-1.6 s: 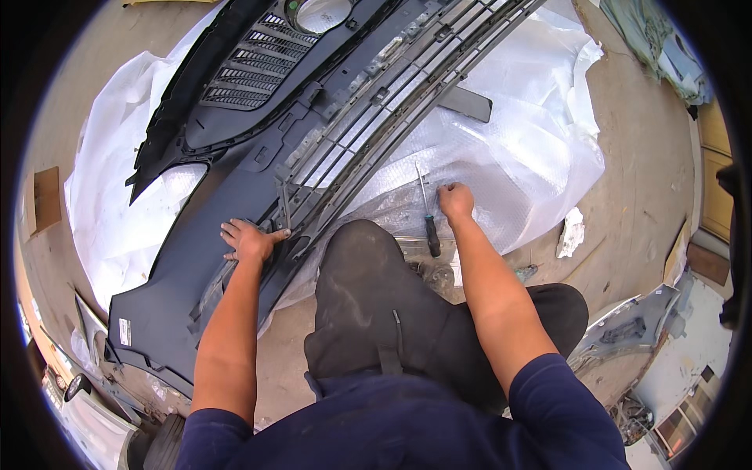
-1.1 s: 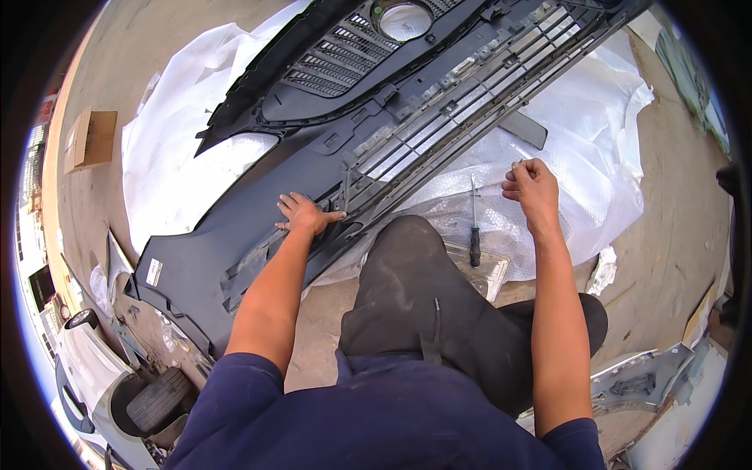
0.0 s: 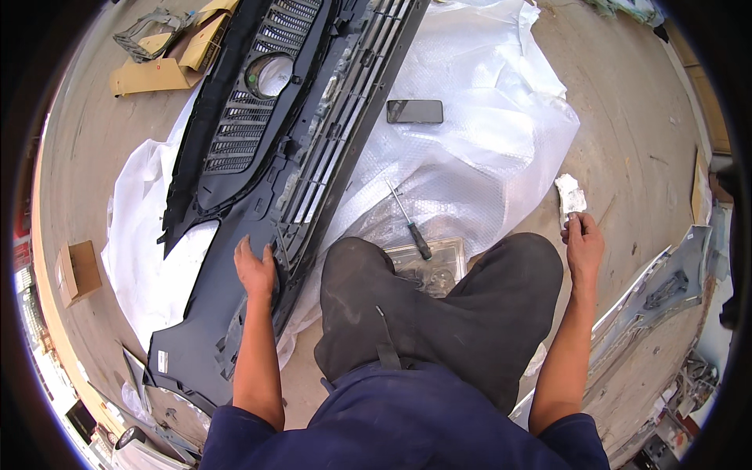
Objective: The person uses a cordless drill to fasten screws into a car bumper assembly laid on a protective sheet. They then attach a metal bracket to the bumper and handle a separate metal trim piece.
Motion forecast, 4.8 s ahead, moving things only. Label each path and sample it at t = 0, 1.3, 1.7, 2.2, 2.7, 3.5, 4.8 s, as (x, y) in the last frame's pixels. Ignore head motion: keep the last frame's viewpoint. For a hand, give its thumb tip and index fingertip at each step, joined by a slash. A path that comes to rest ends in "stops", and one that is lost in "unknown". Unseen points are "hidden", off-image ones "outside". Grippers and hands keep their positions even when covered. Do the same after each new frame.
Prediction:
teal cordless drill: hidden (523, 265) (609, 235) (437, 243) (384, 301) (346, 293) (289, 250)
small metal screw: hidden hidden (371, 201) (313, 243) (291, 259) (294, 259) (271, 243)
left hand: (265, 247)/(247, 235) (355, 198)/(349, 191) (371, 204)/(372, 200) (306, 246)/(305, 239) (282, 264)/(277, 253) (288, 264)/(287, 254) (296, 264)/(254, 250)
right hand: (573, 215)/(568, 218) (514, 296)/(525, 291) (590, 236)/(595, 230) (426, 258)/(426, 239) (393, 311)/(393, 295) (374, 302)/(367, 281) (308, 249)/(316, 260)

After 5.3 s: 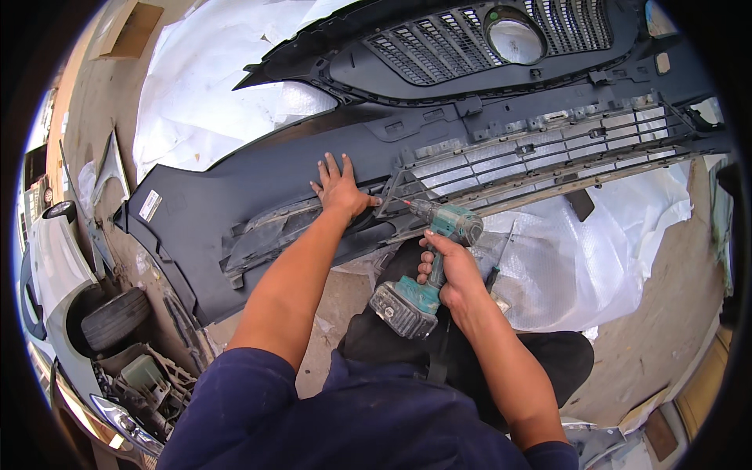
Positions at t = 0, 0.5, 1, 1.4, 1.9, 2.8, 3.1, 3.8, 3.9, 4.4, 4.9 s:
teal cordless drill: (442, 247) (552, 309) (578, 355) (587, 346) (570, 326) (556, 318) (554, 316) (550, 315) (550, 314) (544, 312) (514, 292)
dark-handled screwdriver: (498, 263) (498, 263) (500, 241) (456, 238) (333, 223) (348, 202) (355, 192) (356, 194) (356, 194) (363, 200) (375, 213)
black car bumper with grille: (499, 115) (520, 123) (533, 134) (533, 134) (533, 134) (532, 135) (529, 131) (530, 133) (530, 133) (528, 130) (520, 124)
small metal screw: (395, 197) (523, 204) (601, 249) (617, 221) (561, 211) (538, 208) (537, 210) (527, 206) (526, 206) (518, 207) (468, 201)
left hand: (378, 203)/(343, 155) (416, 188)/(413, 168) (490, 269)/(485, 262) (446, 263)/(443, 230) (333, 231)/(328, 226) (332, 215)/(332, 208) (333, 207)/(347, 194) (331, 208)/(350, 193) (332, 208)/(351, 193) (343, 209)/(349, 198) (356, 214)/(356, 206)
right hand: (428, 230)/(425, 241) (551, 298)/(533, 294) (582, 350)/(571, 337) (594, 342)/(581, 326) (566, 322)/(553, 309) (550, 313)/(537, 304) (546, 311)/(534, 302) (543, 308)/(529, 300) (541, 308)/(528, 300) (536, 307)/(523, 299) (500, 289)/(489, 287)

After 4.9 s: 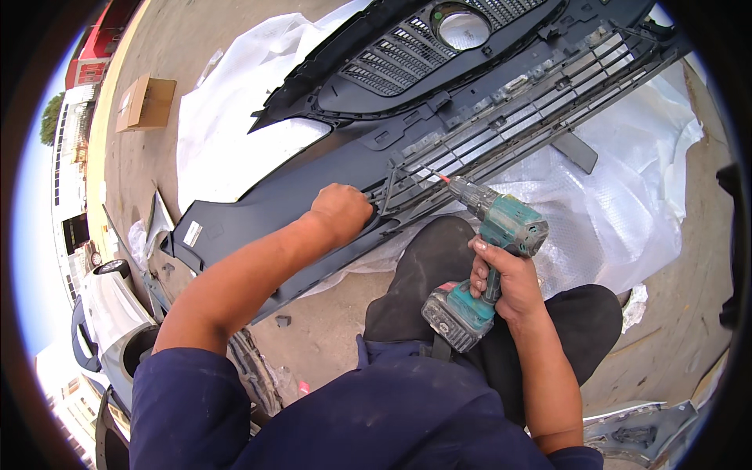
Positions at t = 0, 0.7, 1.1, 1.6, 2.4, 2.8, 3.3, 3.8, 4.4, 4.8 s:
teal cordless drill: (498, 244) (423, 222) (416, 209) (416, 207) (519, 167) (506, 221) (519, 222) (535, 239) (509, 251) (509, 251)
left hand: (355, 212)/(357, 208) (351, 214)/(355, 211) (350, 210)/(350, 210) (351, 211)/(351, 210) (344, 216)/(348, 211) (345, 216)/(346, 218) (346, 216)/(349, 215) (346, 212)/(347, 214) (345, 216)/(347, 214) (341, 220)/(348, 208)
right hand: (479, 242)/(472, 246) (410, 217)/(415, 227) (408, 205)/(411, 216) (412, 205)/(416, 216) (532, 174)/(532, 180) (504, 241)/(513, 229) (525, 239)/(537, 222) (529, 266)/(547, 247) (517, 213)/(517, 211) (549, 203)/(549, 203)

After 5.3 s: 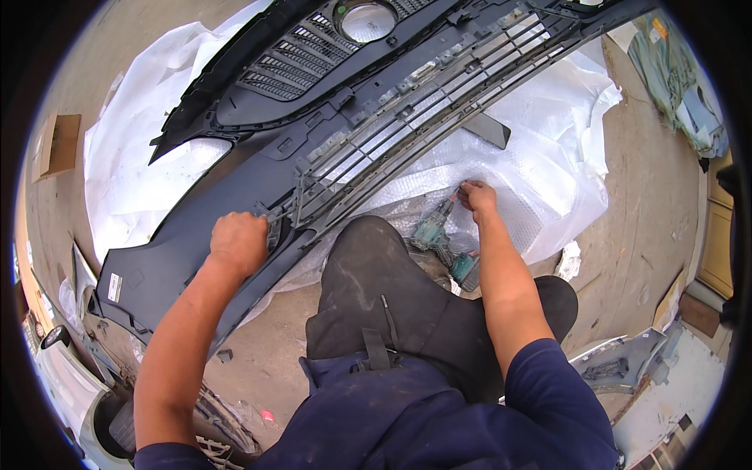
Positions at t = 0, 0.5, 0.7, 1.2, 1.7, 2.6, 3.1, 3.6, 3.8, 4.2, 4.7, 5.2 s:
teal cordless drill: (439, 241) (439, 241) (439, 241) (439, 241) (432, 239) (448, 274) (376, 406) (322, 276) (312, 258) (303, 248) (301, 243) (301, 242)
right hand: (460, 182)/(461, 183) (460, 183)/(460, 185) (458, 183)/(457, 188) (455, 187)/(453, 195) (437, 256)/(450, 238) (465, 256)/(483, 233) (417, 250)/(419, 219) (352, 224)/(344, 231) (338, 224)/(336, 234) (329, 226)/(330, 235) stops

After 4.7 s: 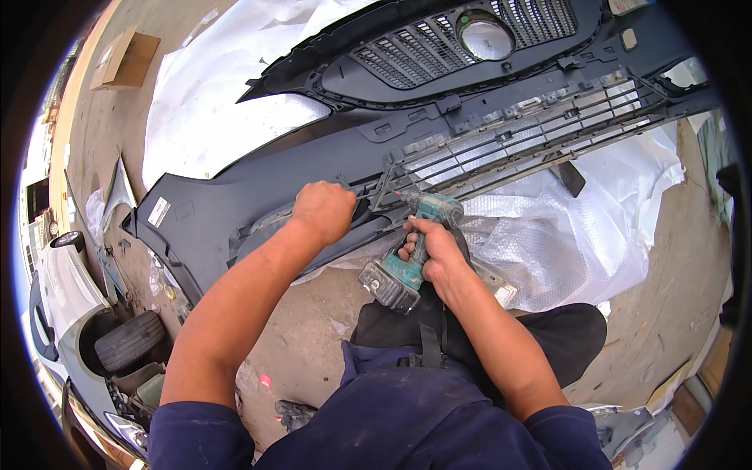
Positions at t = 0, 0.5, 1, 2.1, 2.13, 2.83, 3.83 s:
right hand: (411, 216)/(409, 226) (408, 214)/(406, 225) (408, 214)/(408, 223) (407, 224)/(411, 225) (407, 224)/(411, 226) (397, 221)/(400, 224) (395, 223)/(399, 226)

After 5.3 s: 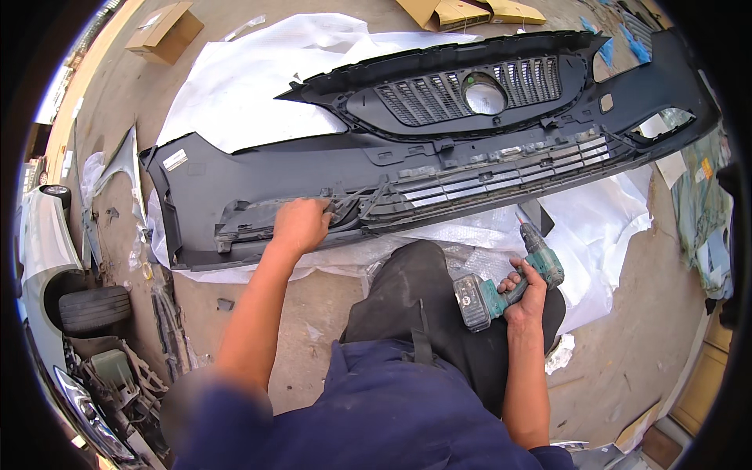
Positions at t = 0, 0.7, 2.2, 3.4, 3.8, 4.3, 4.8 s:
teal cordless drill: (526, 280) (516, 274) (527, 293) (521, 293) (531, 289) (610, 323) (587, 368)
dark-handled screwdriver: (330, 209) (475, 277) (491, 296) (479, 286) (490, 278) (581, 304) (582, 336)
black car bumper with grille: (472, 146) (465, 148) (474, 148) (467, 146) (474, 149) (476, 147) (493, 144)
left hand: (329, 216)/(324, 209) (457, 301)/(461, 276) (372, 191)/(377, 188) (368, 187)/(366, 180) (427, 203)/(420, 203) (426, 213)/(421, 213) (469, 221)/(466, 218)
right hand: (521, 258)/(511, 259) (513, 256)/(504, 257) (533, 276)/(520, 274) (527, 275)/(517, 272) (537, 273)/(528, 268) (625, 318)/(618, 299) (599, 357)/(595, 353)

